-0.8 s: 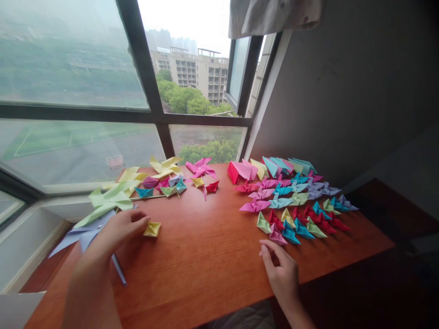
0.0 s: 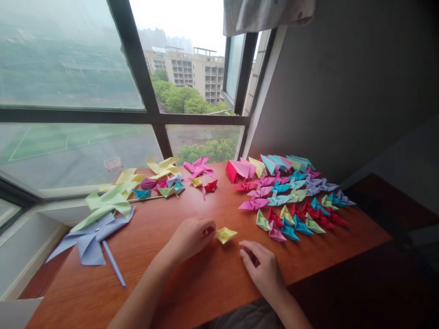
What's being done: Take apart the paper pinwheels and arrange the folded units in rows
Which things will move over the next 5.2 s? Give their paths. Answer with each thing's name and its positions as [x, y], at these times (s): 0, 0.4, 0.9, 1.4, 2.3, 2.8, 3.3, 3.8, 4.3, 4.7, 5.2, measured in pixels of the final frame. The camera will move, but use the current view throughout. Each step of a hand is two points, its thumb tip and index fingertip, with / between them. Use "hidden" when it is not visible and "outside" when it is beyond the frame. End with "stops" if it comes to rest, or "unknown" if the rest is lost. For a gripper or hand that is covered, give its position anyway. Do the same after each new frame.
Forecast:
yellow folded paper boat: [226, 235] [230, 238] [231, 237] [249, 233] [348, 214] stops
left hand: [210, 230]/[211, 234] [215, 235]/[217, 239] [216, 233]/[219, 238] [213, 231]/[216, 234] [215, 231]/[208, 237] [215, 230]/[207, 239] [215, 231]/[207, 239] [215, 229]/[207, 235] [218, 228]/[212, 231] [207, 192]/[206, 189] [208, 191]/[209, 194]
right hand: [247, 251]/[241, 247] [242, 243]/[238, 237] [246, 241]/[240, 242] [264, 241]/[260, 239] [357, 222]/[359, 222] [355, 222]/[357, 222] [362, 224]/[361, 221] [302, 229]/[299, 222] [238, 248]/[231, 247] stops

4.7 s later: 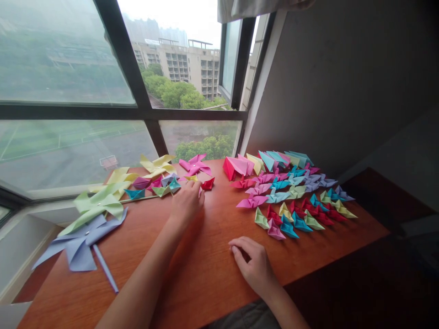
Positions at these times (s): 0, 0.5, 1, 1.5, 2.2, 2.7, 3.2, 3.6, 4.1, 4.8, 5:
red folded paper boat: [208, 185] [209, 184] [222, 209] [232, 231] [234, 233] [303, 215] [358, 208] [353, 207] stops
left hand: [203, 191]/[202, 188] [204, 190]/[205, 193] [210, 211]/[214, 215] [220, 231]/[223, 238] [221, 229]/[227, 234] [215, 220]/[214, 225] stops
right hand: [236, 249]/[228, 248] [236, 248]/[228, 248] [244, 241]/[238, 237] [247, 238]/[244, 228] [248, 236]/[242, 234] [315, 227]/[312, 222] [373, 216]/[372, 213] [364, 217]/[363, 214] unknown

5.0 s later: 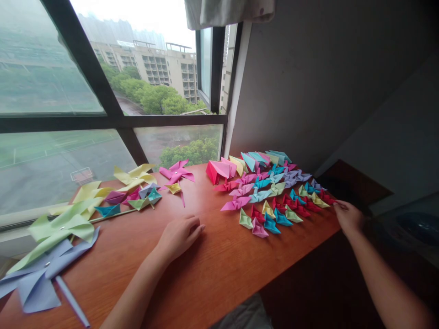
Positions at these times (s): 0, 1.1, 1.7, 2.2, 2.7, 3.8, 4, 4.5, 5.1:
light green folded paper boat: [139, 203] hidden [142, 205] [139, 206] [139, 205] [147, 212] [149, 214] [167, 229] [206, 249]
left hand: [202, 226]/[197, 235] [152, 206]/[153, 202] [140, 210]/[141, 208] [135, 207]/[133, 202] [131, 207]/[130, 201] [140, 207]/[142, 199] [142, 210]/[148, 204] [162, 219]/[164, 223] [200, 238]/[203, 243]
right hand: [334, 206]/[334, 203] [244, 243]/[240, 231] [224, 253]/[219, 243] [223, 253]/[217, 244] [223, 254]/[216, 245] [223, 253]/[215, 246] stops

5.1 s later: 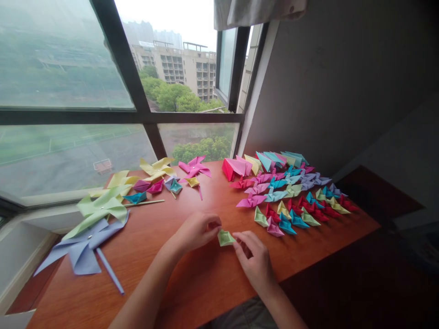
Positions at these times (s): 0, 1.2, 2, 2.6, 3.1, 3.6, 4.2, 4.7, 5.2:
light green folded paper boat: [226, 239] [251, 241] [277, 244] [278, 244] stops
left hand: [218, 229]/[220, 233] [212, 219]/[212, 223] [212, 219]/[212, 224] [212, 219]/[212, 224] [211, 219]/[212, 222] [211, 218]/[212, 221] [211, 219]/[211, 222] [211, 218]/[211, 222] [200, 207]/[203, 206]
right hand: [237, 243]/[232, 238] [263, 250]/[259, 250] [289, 257]/[285, 255] [290, 258]/[285, 253] [290, 258]/[285, 250] [290, 258]/[285, 253] [289, 258]/[284, 254] [290, 260]/[285, 256] [254, 264]/[247, 261]

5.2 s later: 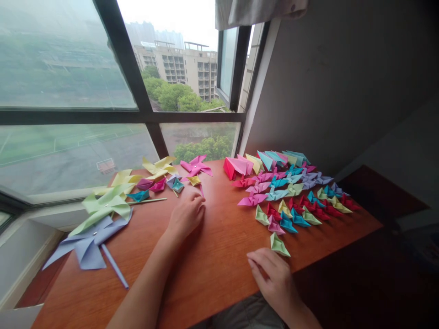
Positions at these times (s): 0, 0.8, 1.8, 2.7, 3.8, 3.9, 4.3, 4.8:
light blue folded paper boat: [177, 186] [209, 200] [233, 234] [285, 238] [291, 242] stops
left hand: [202, 205]/[205, 205] [202, 207]/[204, 209] [220, 232]/[229, 236] [215, 217]/[218, 220] [215, 216]/[218, 218] [215, 216]/[217, 219] [201, 204]/[204, 201] [193, 199]/[196, 196]
right hand: [255, 261]/[248, 258] [241, 247]/[234, 243] [246, 240]/[241, 230] [298, 256]/[294, 251] [302, 255]/[300, 247] [303, 255]/[301, 247] [253, 251]/[245, 247] [209, 202]/[204, 202]

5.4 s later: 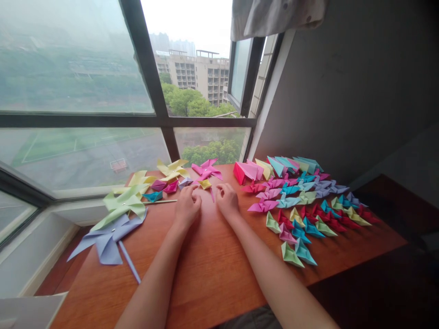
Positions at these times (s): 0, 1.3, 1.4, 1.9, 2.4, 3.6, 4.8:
yellow folded paper boat: [204, 184] [203, 186] [206, 192] [211, 203] [218, 209] [233, 236] [318, 248]
left hand: [197, 195]/[199, 186] [197, 189]/[199, 189] [199, 194]/[200, 194] [204, 201]/[204, 204] [210, 208]/[210, 211] [216, 207]/[216, 207] [218, 212]/[211, 220]
right hand: [221, 190]/[216, 188] [224, 188]/[219, 185] [224, 188]/[219, 185] [229, 189]/[224, 186] [233, 217]/[228, 211] [249, 249]/[243, 245] [331, 263]/[330, 258]

